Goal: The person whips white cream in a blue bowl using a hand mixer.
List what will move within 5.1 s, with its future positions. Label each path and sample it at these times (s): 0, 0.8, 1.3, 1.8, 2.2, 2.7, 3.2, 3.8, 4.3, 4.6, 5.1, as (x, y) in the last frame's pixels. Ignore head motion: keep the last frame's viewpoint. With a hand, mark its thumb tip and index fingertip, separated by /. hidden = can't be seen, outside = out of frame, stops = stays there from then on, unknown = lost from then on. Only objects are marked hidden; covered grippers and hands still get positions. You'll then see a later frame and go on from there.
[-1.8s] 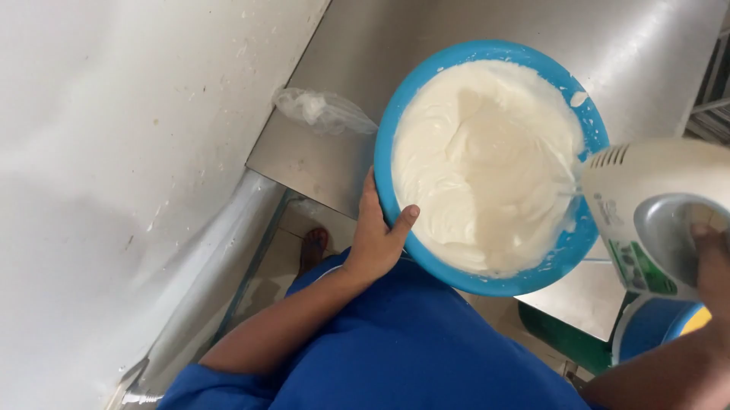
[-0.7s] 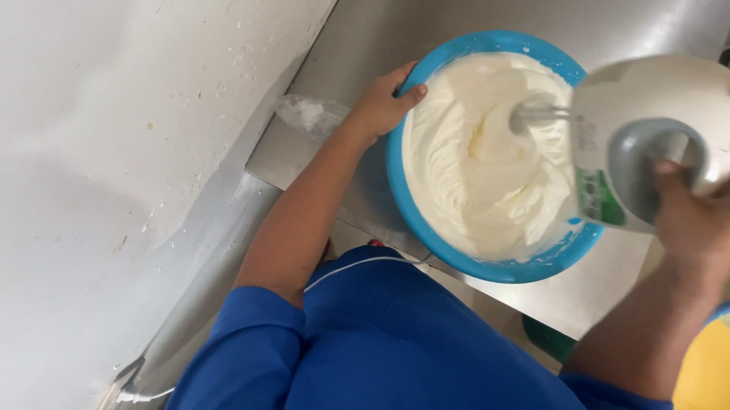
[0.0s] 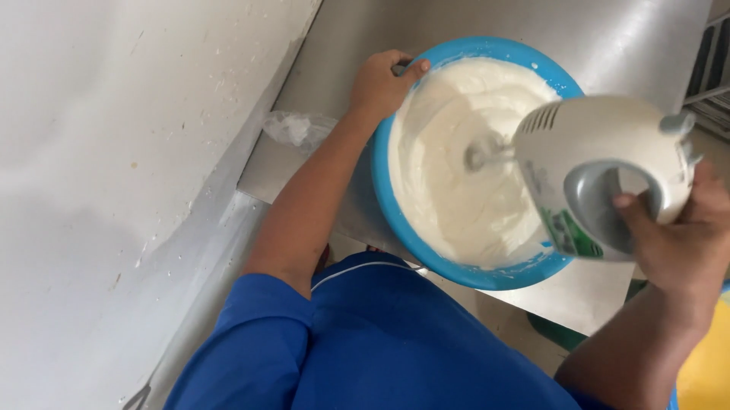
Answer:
white and grey hand mixer: (601, 177) (534, 133) (560, 254) (680, 288) (619, 158) (613, 156) (620, 140) (613, 182) (520, 163) (549, 109) (523, 115)
left hand: (427, 62)/(414, 63) (426, 51)/(400, 74) (433, 44)/(401, 64) (436, 42)/(401, 63) (421, 35)/(396, 61) (537, 246)/(512, 204) (627, 205)/(580, 188) (624, 255)/(588, 229) (558, 236)/(525, 220) (543, 185)/(526, 174) (534, 208)/(510, 179)
right hand: (631, 193)/(661, 166) (556, 148)/(596, 108) (591, 289)/(638, 248) (700, 330)/(691, 343) (639, 181)/(671, 146) (634, 179)/(675, 152) (635, 165)/(693, 124) (644, 199)/(689, 144) (561, 177)/(577, 124) (570, 138)/(616, 86) (553, 149)/(598, 95)

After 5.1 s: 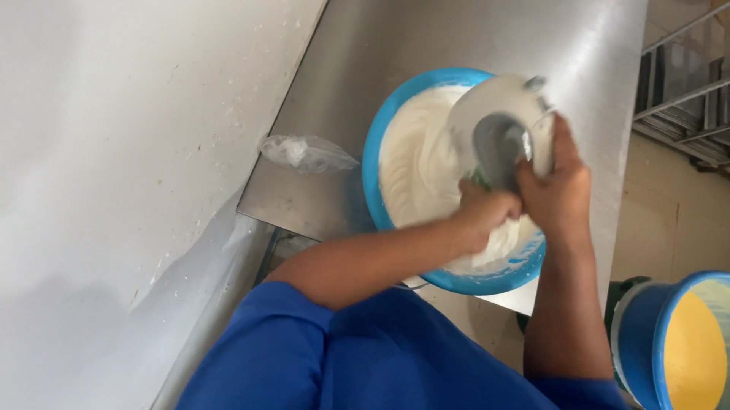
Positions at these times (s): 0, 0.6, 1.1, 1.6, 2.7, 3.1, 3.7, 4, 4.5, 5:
white and grey hand mixer: (502, 137) (513, 195) (529, 196) (533, 199) (462, 166) (526, 247) (623, 228) (612, 154) (531, 107) (535, 243)
left hand: (520, 218)/(495, 193) (547, 273)/(519, 243) (552, 270)/(518, 245) (554, 275)/(513, 252) (491, 257)/(465, 221) (539, 349)/(499, 292) (613, 313)/(588, 277) (596, 233)/(584, 216) (525, 195)/(517, 169) (407, 271)/(392, 239)
right hand: (531, 164)/(563, 118) (542, 203)/(557, 152) (560, 200)/(567, 152) (565, 207)/(570, 161) (494, 189)/(518, 128) (561, 274)/(597, 224) (657, 240)/(673, 208) (645, 162)/(671, 123) (561, 123)/(574, 75) (569, 254)/(580, 211)

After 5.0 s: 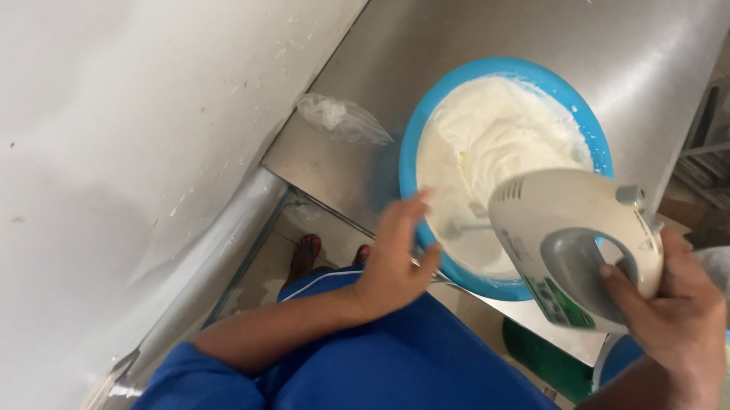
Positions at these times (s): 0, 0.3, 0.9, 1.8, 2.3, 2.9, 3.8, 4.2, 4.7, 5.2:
white and grey hand mixer: (576, 247) (634, 232) (606, 125) (618, 193) (635, 149) (652, 196) (675, 182) (583, 150) (655, 277) (572, 206)
blue bowl of white cream: (506, 178) (503, 177) (512, 168) (512, 171) (526, 169) (526, 169) (509, 174) (514, 173) stops
left hand: (440, 248)/(432, 212) (433, 223)/(403, 178) (427, 169)/(416, 114) (440, 127)/(451, 85) (536, 224)/(510, 169) (665, 275)/(587, 221) (445, 211)/(397, 160) (435, 160)/(413, 115) (445, 112)/(439, 79) (449, 105)/(446, 69)
right hand: (612, 264)/(636, 222) (665, 232)/(712, 204) (625, 142)/(669, 101) (650, 203)/(674, 186) (655, 176)/(698, 140) (672, 221)/(706, 187) (694, 203)/(726, 173) (606, 176)/(636, 159) (682, 284)/(715, 267) (609, 212)/(629, 179)

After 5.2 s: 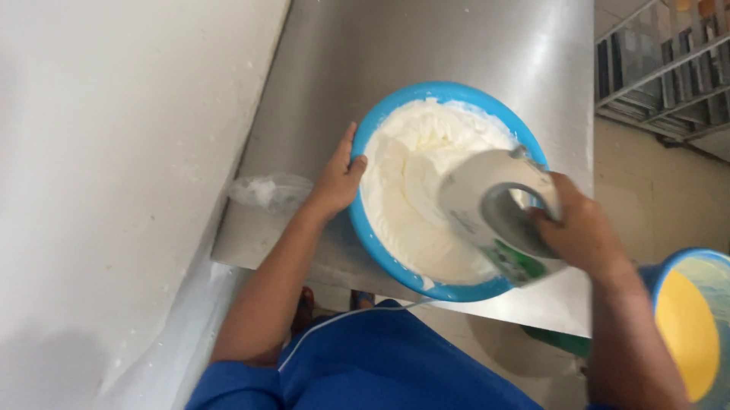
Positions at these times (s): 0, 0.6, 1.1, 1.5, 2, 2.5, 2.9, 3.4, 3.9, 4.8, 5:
white and grey hand mixer: (503, 212) (520, 176) (522, 168) (522, 182) (532, 156) (518, 163) (495, 192) (473, 104) (434, 172) (587, 234) (587, 166)
blue bowl of white cream: (449, 190) (457, 196) (460, 194) (461, 193) (459, 189) (462, 186) (458, 182) (457, 183) (454, 182) (416, 215) (415, 217)
left hand: (363, 155)/(351, 124) (367, 156)/(357, 124) (369, 157)/(357, 125) (369, 157)/(357, 124) (370, 151)/(358, 119) (370, 149)/(360, 120) (375, 146)/(365, 117) (373, 146)/(363, 117) (365, 139)/(364, 120) (317, 153)/(322, 133) (319, 151)/(325, 131)
right hand: (534, 209)/(541, 173) (545, 181)/(559, 146) (549, 178)/(568, 148) (548, 186)/(558, 153) (556, 155)/(561, 123) (545, 157)/(545, 128) (528, 180)/(530, 147) (503, 110)/(519, 73) (467, 187)/(487, 135) (622, 231)/(649, 256) (621, 163)/(626, 162)

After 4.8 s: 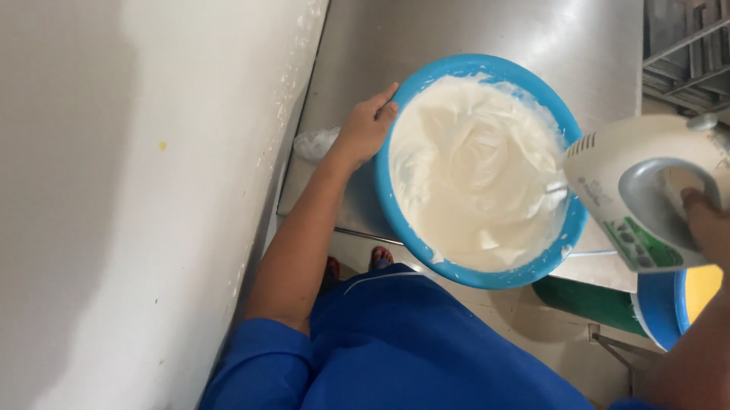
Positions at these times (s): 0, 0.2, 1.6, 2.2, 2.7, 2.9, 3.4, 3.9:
white and grey hand mixer: (647, 191) (647, 124) (602, 181) (596, 195) (567, 157) (621, 184) (559, 97) (576, 197)
left hand: (396, 103)/(395, 84) (394, 102)/(396, 83) (398, 88)/(383, 68) (643, 251)/(560, 215) (607, 214)/(535, 186) (651, 238)/(569, 223) (573, 158)/(524, 135) (620, 263)/(541, 242)
right hand: (689, 185)/(712, 211) (688, 119)/(690, 119) (635, 184)/(655, 167) (625, 209)/(652, 177) (612, 185)/(636, 128) (654, 204)/(666, 151) (591, 128)/(626, 61) (615, 211)/(632, 149)

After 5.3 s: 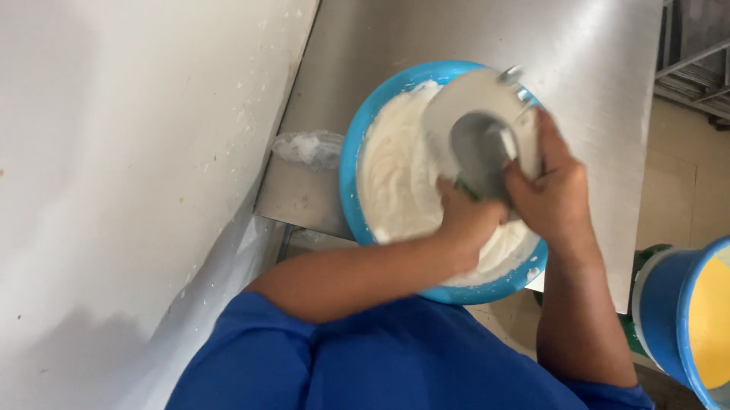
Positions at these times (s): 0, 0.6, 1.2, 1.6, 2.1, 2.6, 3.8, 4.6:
white and grey hand mixer: (481, 134) (504, 195) (537, 186) (482, 116) (444, 177) (550, 251) (517, 124) (497, 182)
left hand: (507, 220)/(466, 188) (541, 269)/(508, 241) (554, 248)/(551, 239) (489, 183)/(481, 159) (485, 252)/(456, 208) (575, 347)/(524, 294) (535, 201)/(493, 168) (559, 241)/(479, 212)
right hand: (519, 170)/(545, 114) (539, 204)/(545, 148) (568, 195)/(575, 141) (511, 139)/(542, 80) (479, 198)/(489, 141) (591, 277)/(620, 216) (552, 145)/(567, 86) (535, 189)/(545, 136)

